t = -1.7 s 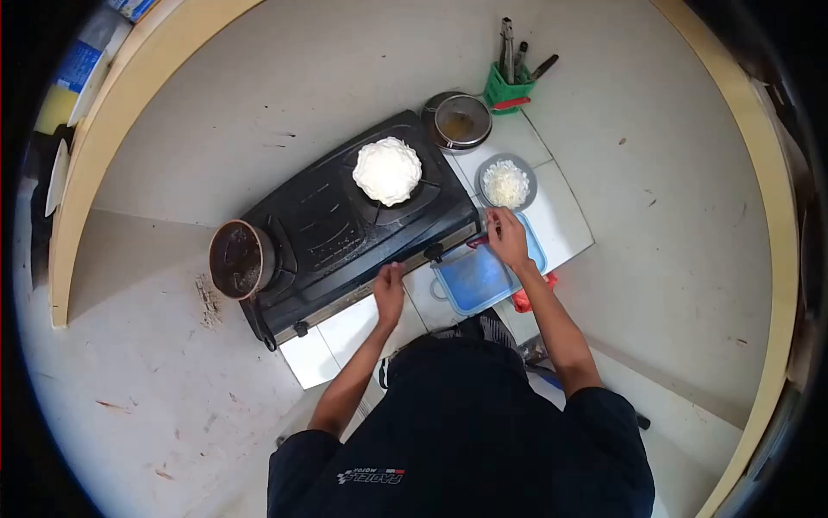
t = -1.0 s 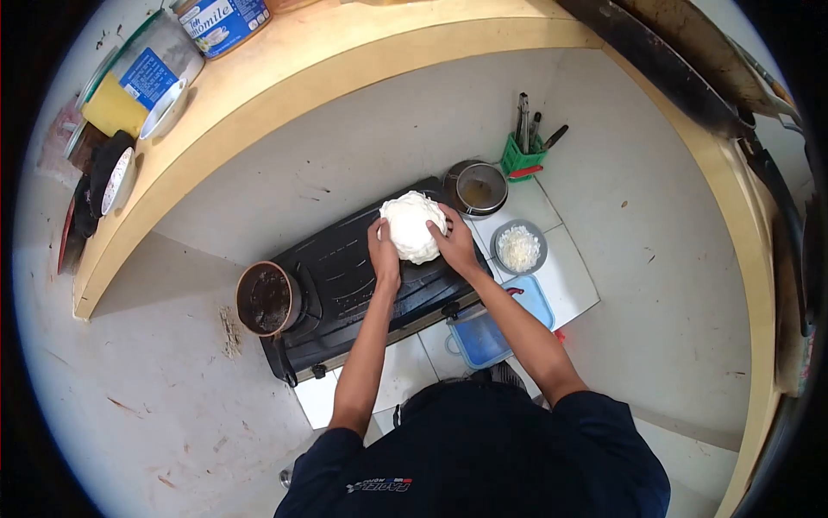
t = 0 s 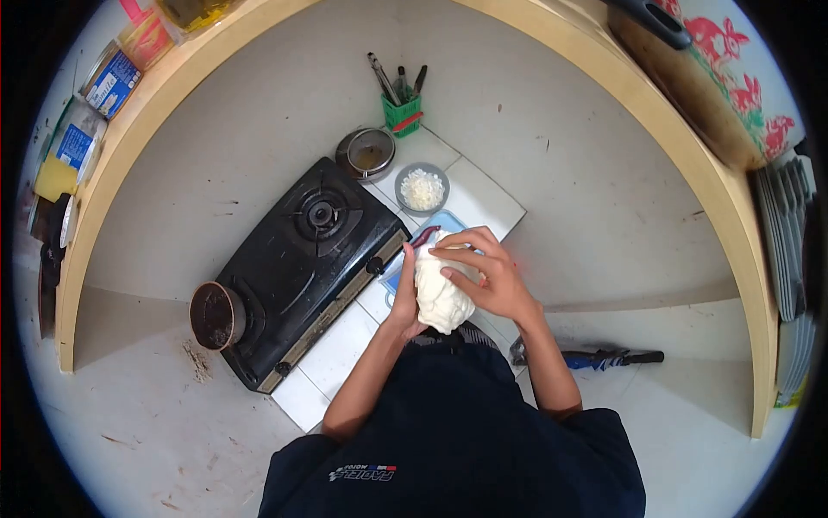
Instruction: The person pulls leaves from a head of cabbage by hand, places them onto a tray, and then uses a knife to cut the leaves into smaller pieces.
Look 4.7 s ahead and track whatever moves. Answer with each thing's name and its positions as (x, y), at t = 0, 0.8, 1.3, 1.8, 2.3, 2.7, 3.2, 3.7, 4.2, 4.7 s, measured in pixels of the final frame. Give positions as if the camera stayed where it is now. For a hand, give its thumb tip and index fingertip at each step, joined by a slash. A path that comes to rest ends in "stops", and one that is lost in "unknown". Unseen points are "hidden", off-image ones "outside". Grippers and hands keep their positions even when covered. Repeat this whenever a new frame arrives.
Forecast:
head of white cabbage: (442, 287) (469, 277) (456, 231) (454, 259) (465, 279) (458, 290) (453, 287) (440, 283) (434, 270) (436, 280)
left hand: (401, 244)/(453, 247) (446, 239)/(470, 242) (412, 233)/(436, 219) (409, 245)/(432, 230) (417, 248)/(446, 240) (415, 255)/(445, 250) (406, 257)/(434, 250) (431, 295)/(414, 258) (408, 263)/(405, 248) (390, 257)/(417, 252)
right hand: (449, 275)/(437, 254) (473, 264)/(468, 249) (474, 254)/(485, 208) (514, 231)/(500, 211) (489, 231)/(482, 247) (467, 225)/(484, 251) (478, 207)/(477, 251) (470, 249)/(462, 234) (475, 228)/(469, 222) (477, 258)/(466, 247)

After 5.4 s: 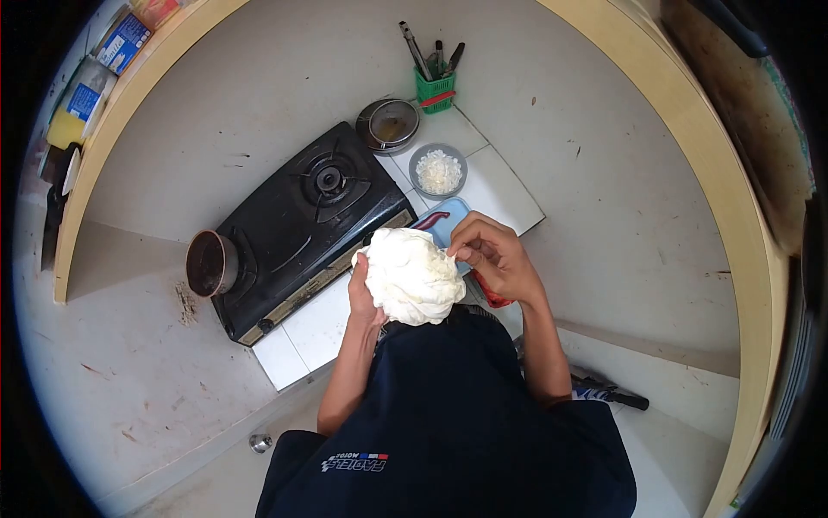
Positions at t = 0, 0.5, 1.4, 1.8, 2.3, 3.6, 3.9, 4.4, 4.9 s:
head of white cabbage: (413, 276) (423, 262) (409, 240) (411, 265) (422, 257) (421, 284) (424, 295) (430, 302) (430, 307)
left hand: (355, 251)/(394, 237) (373, 234)/(411, 226) (368, 263)/(373, 229) (370, 228)/(422, 231) (395, 241)/(405, 220) (395, 243)/(435, 248) (372, 254)/(419, 255) (399, 266)/(428, 270) (409, 272)/(437, 264)
right hand: (455, 254)/(450, 254) (470, 217)/(465, 233) (436, 230)/(446, 200) (416, 292)/(420, 223) (441, 256)/(436, 224) (435, 273)/(431, 244) (435, 277)/(429, 245) (455, 280)/(453, 267) (453, 261)/(457, 271)

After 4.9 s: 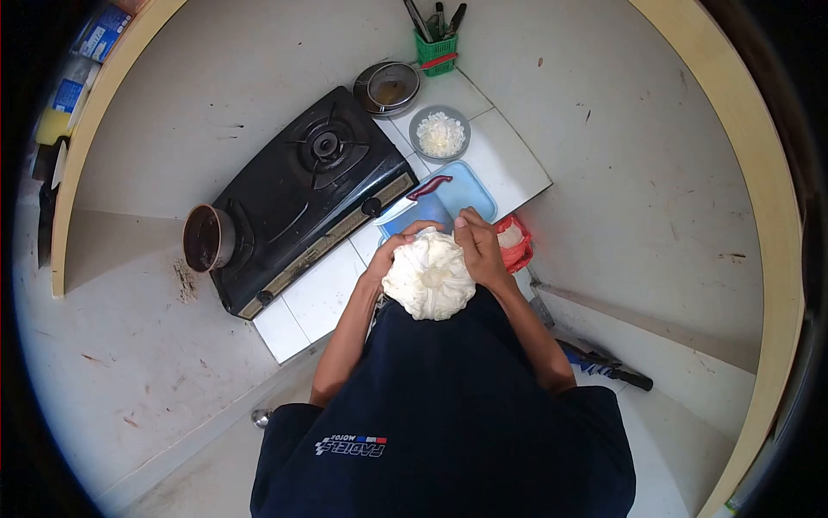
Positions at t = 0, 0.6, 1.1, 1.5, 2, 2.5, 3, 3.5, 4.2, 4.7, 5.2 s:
head of white cabbage: (430, 275) (433, 275) (431, 276) (425, 267) (415, 251) (415, 241) stops
left hand: (407, 238)/(438, 229) (427, 237)/(445, 233) (427, 244)/(443, 235) (409, 233)/(428, 223) (392, 218)/(412, 209) (394, 208)/(417, 199) (400, 207)/(421, 200) (401, 204)/(415, 202) (406, 208)/(419, 207) (400, 204)/(414, 204) (393, 208)/(417, 200)
right hand: (454, 226)/(459, 236) (459, 224)/(464, 240) (445, 243)/(453, 244) (426, 214)/(438, 226) (424, 201)/(431, 207) (424, 187)/(428, 193) (436, 178)/(445, 200) (417, 212)/(436, 209) (423, 231)/(442, 223) (428, 232)/(437, 226) (431, 219)/(441, 215)

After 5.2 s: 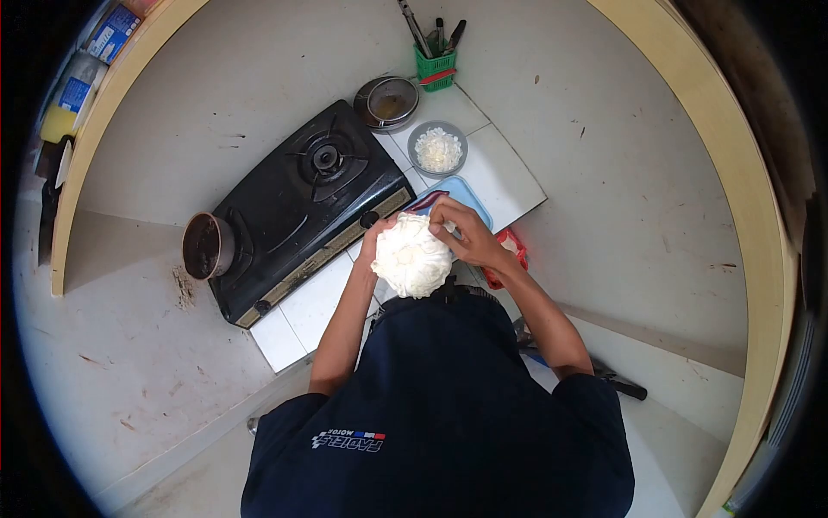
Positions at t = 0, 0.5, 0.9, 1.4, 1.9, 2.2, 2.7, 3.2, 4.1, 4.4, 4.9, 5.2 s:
head of white cabbage: (413, 255) (422, 254) (426, 254) (408, 245) (408, 245) (418, 220) (434, 235) (429, 245) (442, 257) (432, 235) (439, 228) (433, 236)
small torn cabbage leaf: (450, 228) (454, 213) (468, 196) (468, 219) (470, 230) (470, 230) (470, 230) (470, 230) (470, 230) (470, 230) hidden hidden
left hand: (391, 222)/(415, 215) (396, 220)/(421, 217) (393, 228)/(417, 218) (373, 227)/(396, 218) (373, 226)/(393, 213) (404, 214)/(393, 192) (442, 227)/(426, 196) (421, 216)/(425, 211) (415, 203)/(420, 217) (389, 182)/(398, 203) (377, 197)/(428, 199) (411, 225)/(421, 214)
right hand: (428, 234)/(438, 230) (433, 201)/(446, 215) (489, 170)/(474, 198) (462, 223)/(468, 214) (455, 222)/(458, 210) (459, 216)/(446, 207) (447, 216)/(449, 201) (444, 217)/(440, 211) (445, 220)/(416, 225) (463, 223)/(426, 229) (496, 201)/(435, 219) (479, 206)/(469, 218)

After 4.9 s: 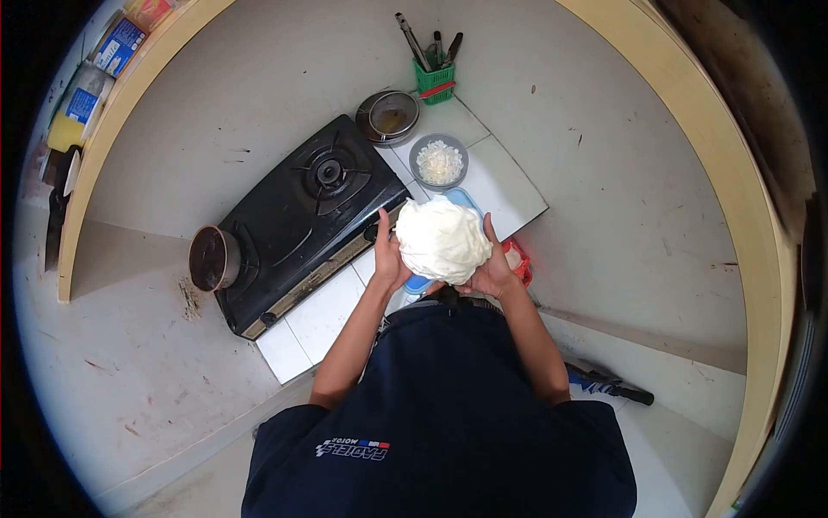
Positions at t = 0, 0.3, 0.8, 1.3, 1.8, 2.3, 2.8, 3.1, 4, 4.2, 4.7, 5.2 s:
head of white cabbage: (441, 240) (436, 247) (439, 254) (438, 255) (434, 260) (438, 258) (443, 257) (444, 256) (442, 260) (440, 261) (443, 260) (442, 250)
left hand: (380, 210)/(430, 212) (414, 237)/(424, 226) (445, 253)/(437, 237) (443, 253)/(427, 239) (443, 259)/(422, 243) (443, 263)/(431, 244) (439, 245)/(426, 229) (433, 242)/(422, 235) (427, 221)/(422, 233) (422, 222)/(420, 234) (418, 217)/(419, 229) (440, 250)/(426, 223)
right hand: (496, 211)/(436, 230) (480, 217)/(471, 230) (461, 228)/(466, 224) (454, 233)/(460, 230) (450, 243)/(455, 240) (460, 242)/(458, 244) (469, 235)/(457, 235) (465, 239)/(463, 240) (458, 238)/(462, 240) (458, 238)/(458, 240) (466, 235)/(463, 239) (476, 234)/(460, 233)

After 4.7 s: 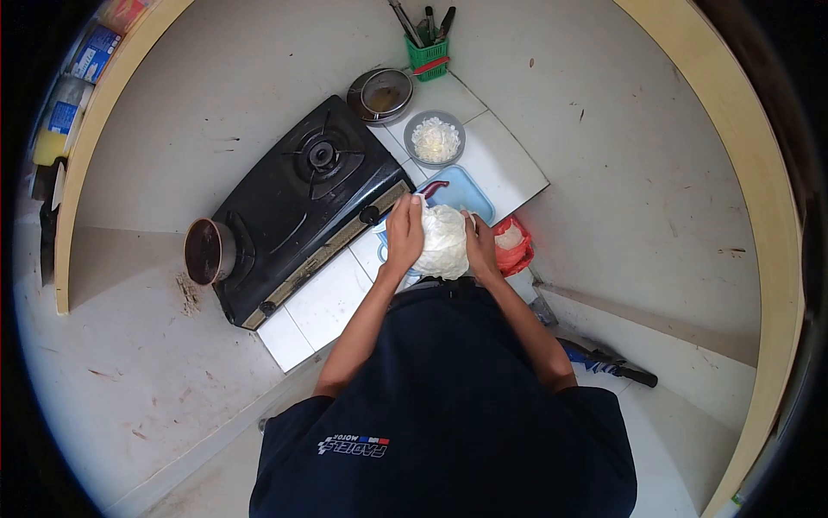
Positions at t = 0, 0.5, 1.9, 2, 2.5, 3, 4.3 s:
head of white cabbage: (441, 241) (440, 231) (429, 242) (429, 241) (429, 245) (418, 236) (417, 239)
left hand: (413, 198)/(415, 210) (438, 231)/(422, 203) (436, 250)/(418, 229) (436, 250)/(418, 229) (436, 255)/(421, 232) (430, 242)/(407, 221) (408, 218)/(407, 222)
right hand: (464, 214)/(461, 218) (475, 212)/(459, 212) (435, 244)/(428, 229) (437, 242)/(428, 229) (442, 249)/(434, 227) (429, 233)/(429, 219) (419, 233)/(420, 223)

